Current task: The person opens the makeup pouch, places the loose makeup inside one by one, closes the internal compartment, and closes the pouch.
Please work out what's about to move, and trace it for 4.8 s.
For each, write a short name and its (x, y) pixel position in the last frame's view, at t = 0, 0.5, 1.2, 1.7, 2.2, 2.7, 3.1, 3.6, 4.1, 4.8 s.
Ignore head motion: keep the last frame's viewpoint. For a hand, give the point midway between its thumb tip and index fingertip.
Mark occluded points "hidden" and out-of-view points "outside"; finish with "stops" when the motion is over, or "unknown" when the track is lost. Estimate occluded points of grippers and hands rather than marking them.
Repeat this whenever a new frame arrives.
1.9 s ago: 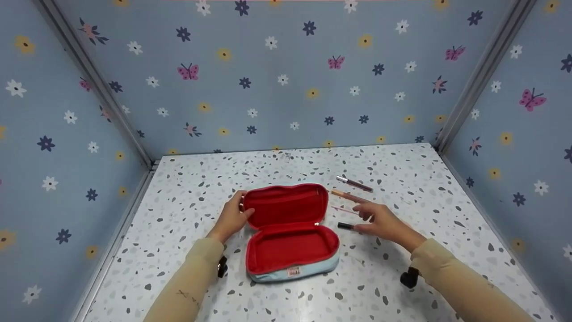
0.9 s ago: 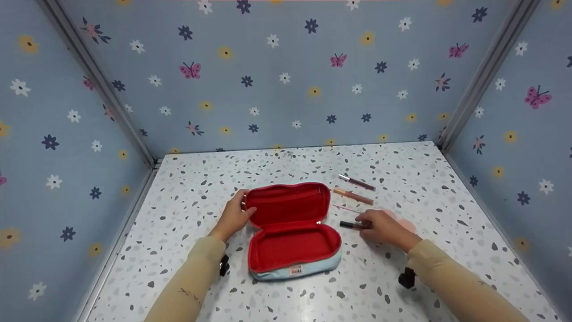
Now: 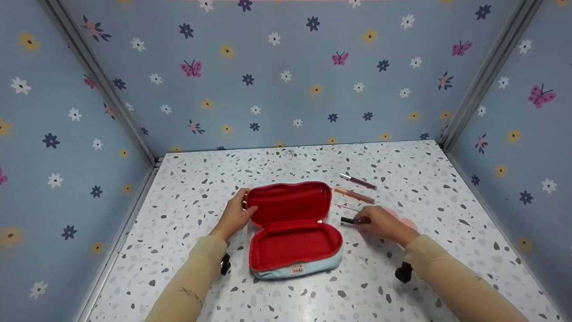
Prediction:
dark lip gloss with black cap: (356, 221) (353, 212) (344, 210) (334, 206) (327, 202) (319, 199) (313, 194) (309, 189) (308, 189) (302, 193)
right hand: (349, 221) (346, 212) (336, 210) (327, 206) (320, 202) (312, 198) (309, 192) (307, 183) (304, 183) (299, 191)

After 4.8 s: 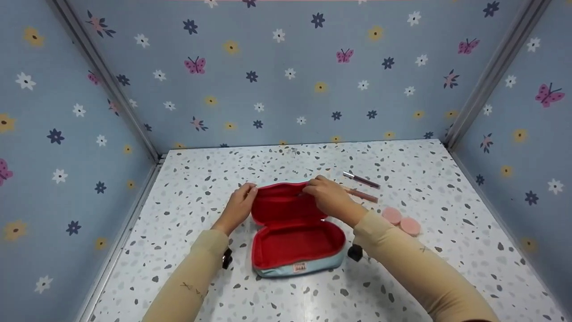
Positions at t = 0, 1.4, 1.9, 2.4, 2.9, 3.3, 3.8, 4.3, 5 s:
dark lip gloss with black cap: (306, 191) (299, 202) (298, 207) (296, 213) stops
right hand: (302, 189) (295, 193) (295, 194) (297, 195) (298, 196) (303, 188) (323, 184) (339, 185) (348, 194)

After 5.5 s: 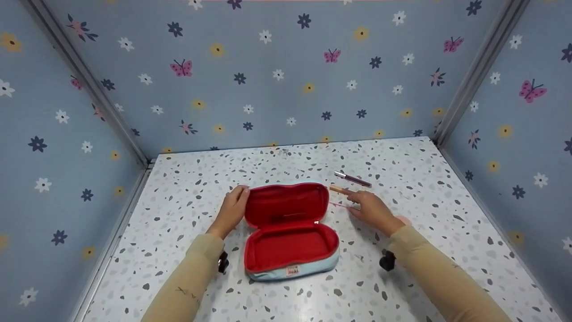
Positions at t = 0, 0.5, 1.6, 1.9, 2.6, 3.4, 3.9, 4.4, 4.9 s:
thin pink makeup brush: (346, 207) (346, 206) (346, 208) (346, 209) (348, 210) (347, 201) (345, 192) (341, 191) (332, 189)
right hand: (340, 200) (340, 202) (343, 207) (343, 209) (344, 208) (340, 199) (340, 192) (335, 188) (328, 187)

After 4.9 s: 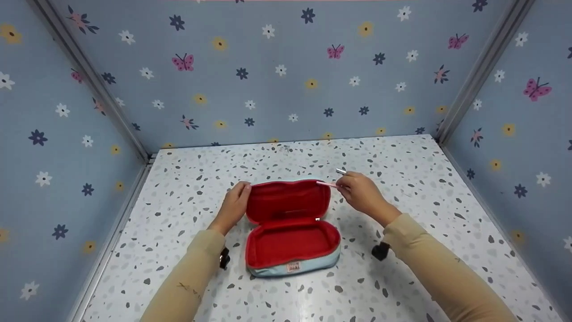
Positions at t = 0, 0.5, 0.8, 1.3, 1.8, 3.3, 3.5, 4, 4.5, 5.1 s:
thin pink makeup brush: (334, 186) (324, 187) (316, 187) (307, 189) (300, 190) (291, 204) (290, 204) (288, 205) (288, 210) (290, 210)
right hand: (330, 184) (321, 184) (315, 183) (306, 184) (298, 184) (288, 194) (287, 194) (287, 196) (289, 194) (318, 178)

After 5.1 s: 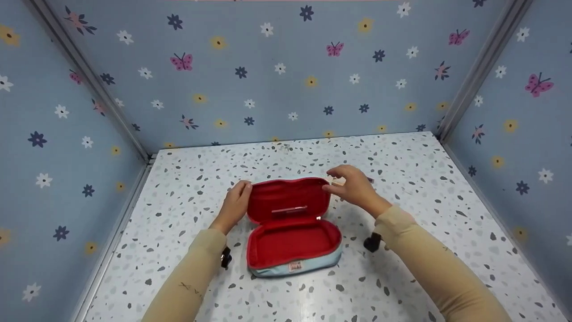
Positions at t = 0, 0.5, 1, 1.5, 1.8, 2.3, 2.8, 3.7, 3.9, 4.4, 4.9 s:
nude lip gloss with gold cap: (352, 189) (352, 189) (352, 189) (351, 187) (351, 188) (351, 183) (350, 181) (337, 186) (332, 185) (322, 184) (314, 186)
right hand: (318, 177) (338, 177) (347, 182) (348, 183) (348, 187) (349, 183) (348, 181) (338, 185) (333, 185) (323, 181) (317, 180)

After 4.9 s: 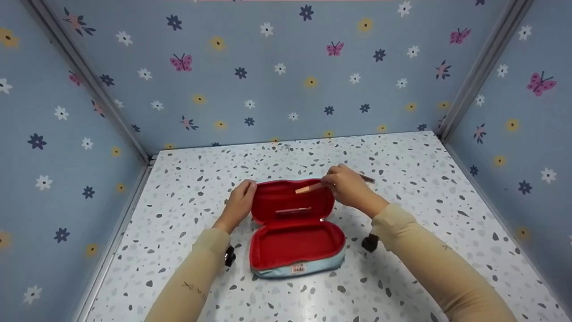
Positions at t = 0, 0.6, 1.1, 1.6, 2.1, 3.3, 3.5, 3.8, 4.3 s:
nude lip gloss with gold cap: (315, 187) (308, 191) (308, 191) (307, 191) (302, 192) (289, 207) stops
right hand: (318, 181) (307, 185) (308, 187) (310, 184) (309, 181) (301, 191) (302, 192) (302, 193) (312, 184)

